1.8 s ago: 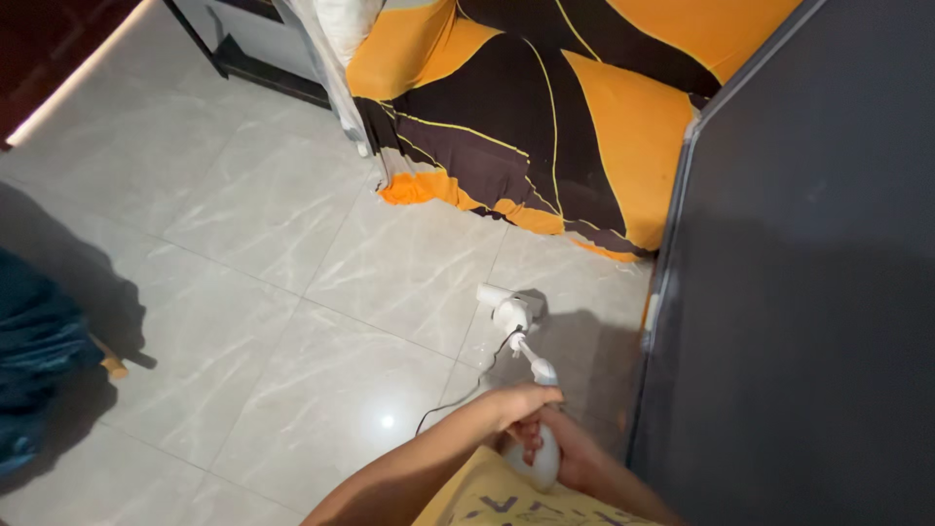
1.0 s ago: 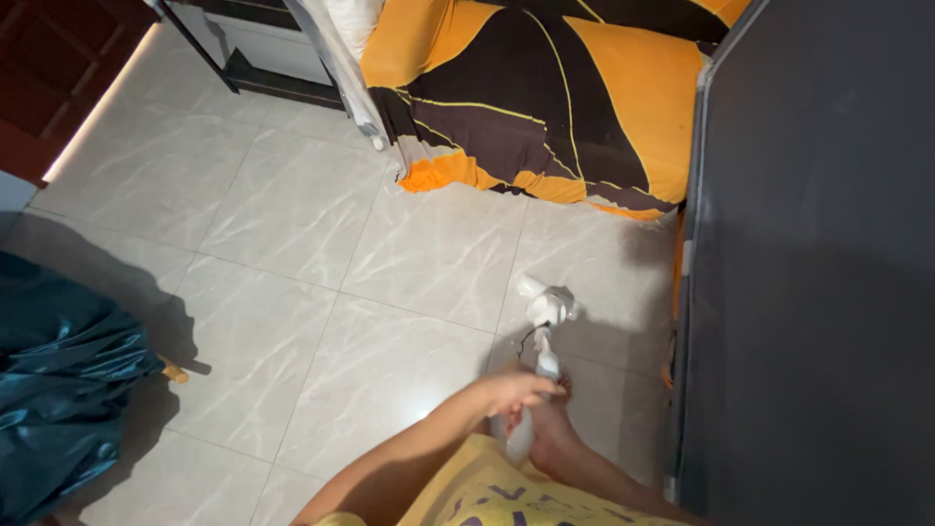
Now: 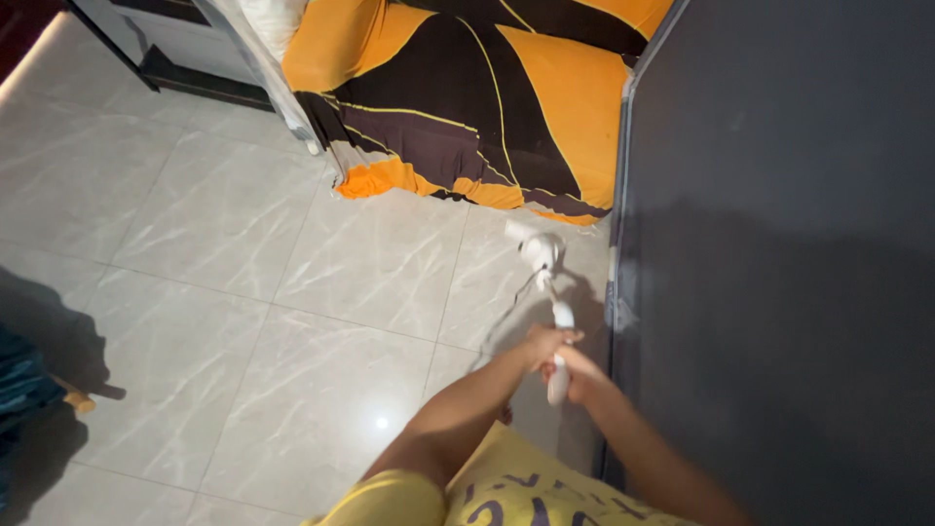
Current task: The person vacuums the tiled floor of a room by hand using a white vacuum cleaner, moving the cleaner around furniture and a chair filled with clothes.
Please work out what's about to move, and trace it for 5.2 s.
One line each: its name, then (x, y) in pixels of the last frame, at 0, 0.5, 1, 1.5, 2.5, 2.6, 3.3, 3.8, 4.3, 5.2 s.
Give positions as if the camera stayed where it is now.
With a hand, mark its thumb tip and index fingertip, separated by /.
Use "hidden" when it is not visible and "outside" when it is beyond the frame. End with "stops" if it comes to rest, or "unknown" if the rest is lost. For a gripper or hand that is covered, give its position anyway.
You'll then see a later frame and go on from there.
white corded stick vacuum cleaner: (554, 294) (553, 327) (549, 311) (557, 323) (577, 354) (568, 368) (563, 419) (493, 458) (496, 465) (497, 427)
left hand: (580, 334)/(571, 338) (591, 363)/(575, 374) (577, 348)/(582, 353) (579, 365)/(572, 375) (565, 403)/(554, 403) (564, 413)/(545, 427) (561, 470)/(553, 467) (493, 501)/(489, 497) (527, 522)/outside (550, 457)/(547, 473)
right hand: (545, 341)/(541, 345) (558, 371)/(556, 379) (549, 360)/(544, 368) (545, 351)/(537, 360) (546, 391)/(534, 393) (528, 411)/(520, 411) (534, 450)/(523, 455) (474, 489)/(459, 486) (503, 523)/outside (516, 487)/(521, 497)

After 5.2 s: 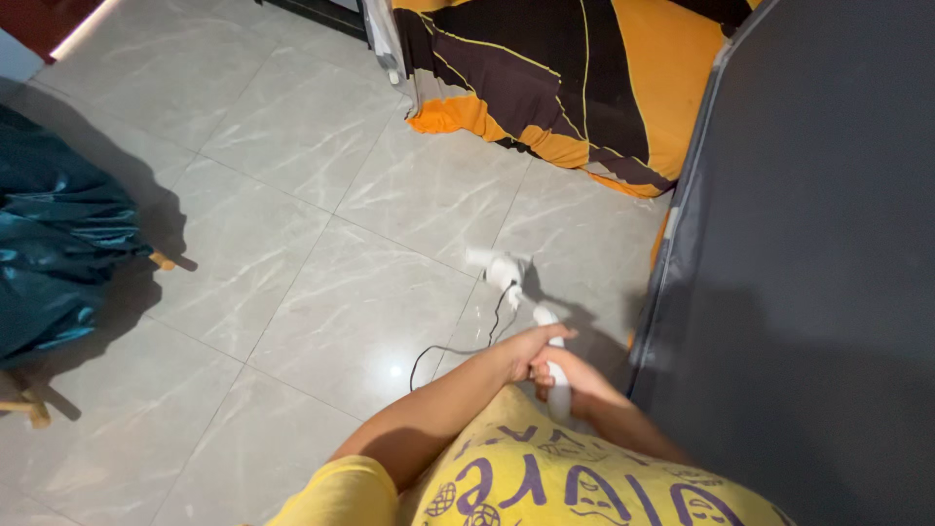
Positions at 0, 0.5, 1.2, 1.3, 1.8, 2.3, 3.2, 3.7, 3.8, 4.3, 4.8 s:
white corded stick vacuum cleaner: (529, 302) (533, 267) (530, 185) (523, 196) (526, 148) (542, 138) (529, 124) (520, 155) (504, 156) (430, 142) (419, 143)
left hand: (573, 335)/(566, 353) (566, 293)/(557, 313) (551, 215)/(544, 236) (545, 232)/(541, 254) (551, 176)/(551, 189) (582, 154)/(579, 175) (563, 131)/(569, 154) (559, 155)/(566, 177) (546, 152)/(553, 181) (466, 157)/(480, 180) (451, 149)/(465, 167)
right hand: (536, 357)/(539, 366) (527, 317)/(530, 325) (519, 237)/(519, 244) (519, 253)/(524, 261) (524, 196)/(525, 203) (564, 192)/(560, 196) (556, 165)/(569, 170) (557, 190)/(559, 199) (556, 187)/(558, 187) (459, 179)/(465, 192) (451, 179)/(456, 181)

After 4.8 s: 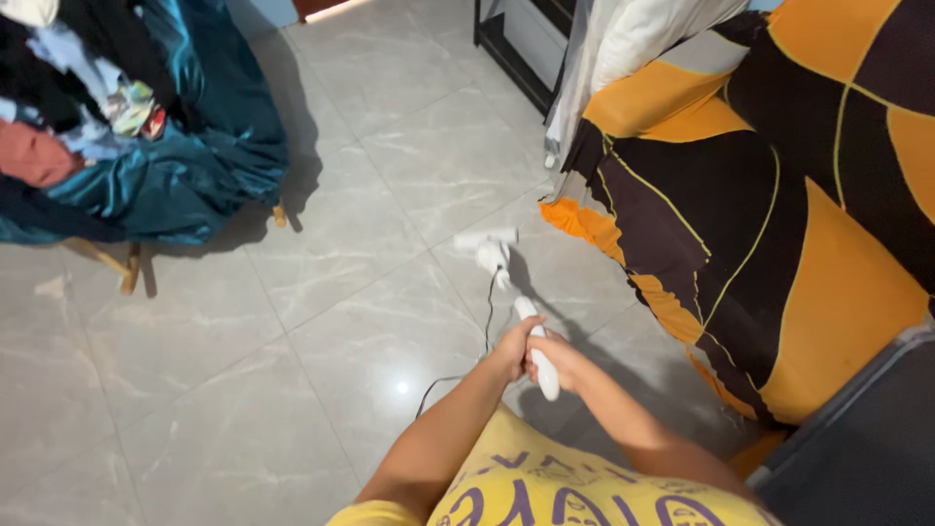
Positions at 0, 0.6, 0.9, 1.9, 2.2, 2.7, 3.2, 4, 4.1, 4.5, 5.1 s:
white corded stick vacuum cleaner: (516, 295) (509, 378) (485, 335) (455, 411) (431, 441) (412, 424) (395, 421) (395, 459) (367, 452) outside (279, 525)
left hand: (542, 317)/(546, 340) (552, 398)/(571, 412) (515, 363)/(523, 380) (486, 430)/(496, 445) (464, 454)/(480, 470) (448, 437)/(457, 463) (430, 436)/(451, 447) (446, 460)/(461, 476) (419, 460)/(439, 473) outside outside
right hand: (525, 347)/(528, 350) (546, 440)/(548, 441) (505, 389)/(506, 394) (478, 468)/(484, 476) (459, 502)/(469, 507) (432, 483)/(441, 490) (421, 466)/(428, 471) (448, 503)/(461, 510) (411, 500)/(425, 510) outside outside

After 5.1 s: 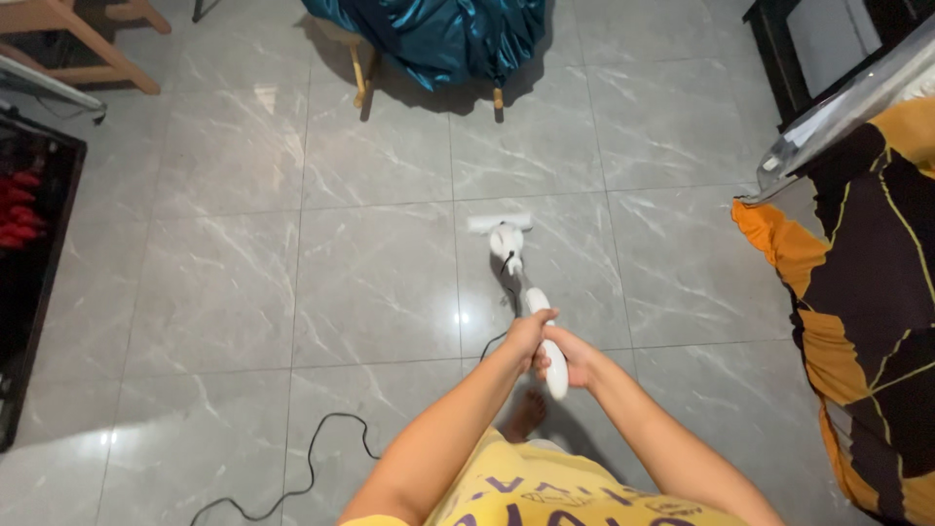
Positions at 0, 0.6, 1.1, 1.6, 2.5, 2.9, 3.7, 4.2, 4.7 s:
white corded stick vacuum cleaner: (526, 285) (506, 267) (515, 307) (467, 282) (438, 284) (438, 297) (389, 286) (360, 338) (378, 291)
left hand: (553, 310)/(551, 329) (535, 297)/(533, 316) (554, 335)/(555, 354) (494, 317)/(491, 338) (463, 315)/(467, 331) (455, 326)/(469, 335) (392, 312)/(393, 340) (379, 375)/(380, 395) (393, 342)/(387, 357)
right hand: (536, 330)/(539, 345) (511, 317)/(517, 329) (535, 367)/(539, 370) (472, 335)/(473, 347) (441, 339)/(442, 345) (442, 351)/(446, 353) (375, 335)/(377, 336) (346, 391)/(350, 400) (362, 355)/(366, 360)

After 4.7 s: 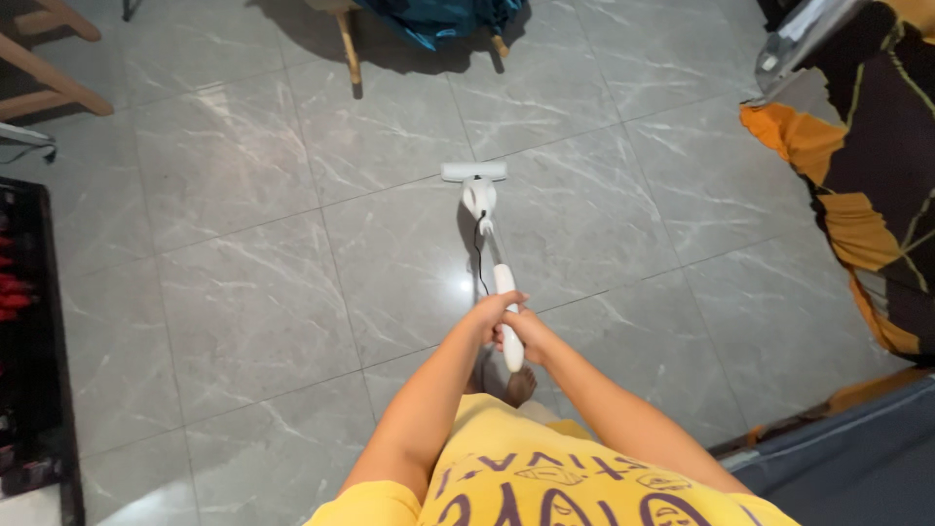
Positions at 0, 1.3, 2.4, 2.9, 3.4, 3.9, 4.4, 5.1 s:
white corded stick vacuum cleaner: (495, 253) (459, 301) (386, 294) (478, 316) (526, 315) (582, 248) (598, 259) (618, 201)
left hand: (527, 298)/(521, 315) (506, 324)/(510, 337) (413, 336)/(413, 348) (484, 361)/(467, 371) (528, 358)/(521, 364) (584, 292)/(575, 295) (615, 295)/(600, 312) (642, 228)/(625, 243)
right hand: (496, 319)/(498, 323) (490, 357)/(500, 363) (385, 357)/(389, 353) (454, 351)/(454, 363) (497, 350)/(497, 357) (551, 292)/(551, 291) (583, 302)/(583, 306) (611, 232)/(609, 240)

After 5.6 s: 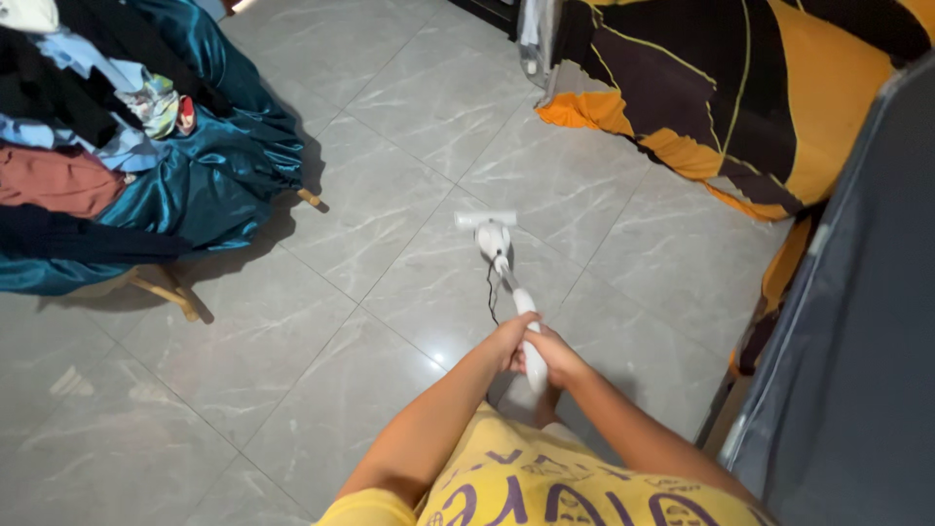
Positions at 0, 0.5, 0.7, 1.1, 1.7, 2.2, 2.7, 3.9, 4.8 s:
white corded stick vacuum cleaner: (513, 283) (539, 271) (521, 252) (516, 307) (420, 329) (328, 318) (332, 316) (252, 278) (198, 299)
left hand: (539, 314)/(539, 338) (581, 290)/(588, 304) (564, 277)/(567, 289) (572, 302)/(579, 312) (471, 318)/(482, 332) (379, 326)/(393, 337) (388, 314)/(408, 321) (279, 265)/(303, 284) (235, 284)/(254, 295)
right hand: (518, 329)/(518, 332) (568, 314)/(576, 323) (548, 298)/(552, 305) (577, 335)/(583, 333) (469, 344)/(486, 349) (372, 351)/(377, 357) (385, 348)/(387, 346) (284, 295)/(287, 297) (252, 309)/(256, 310)

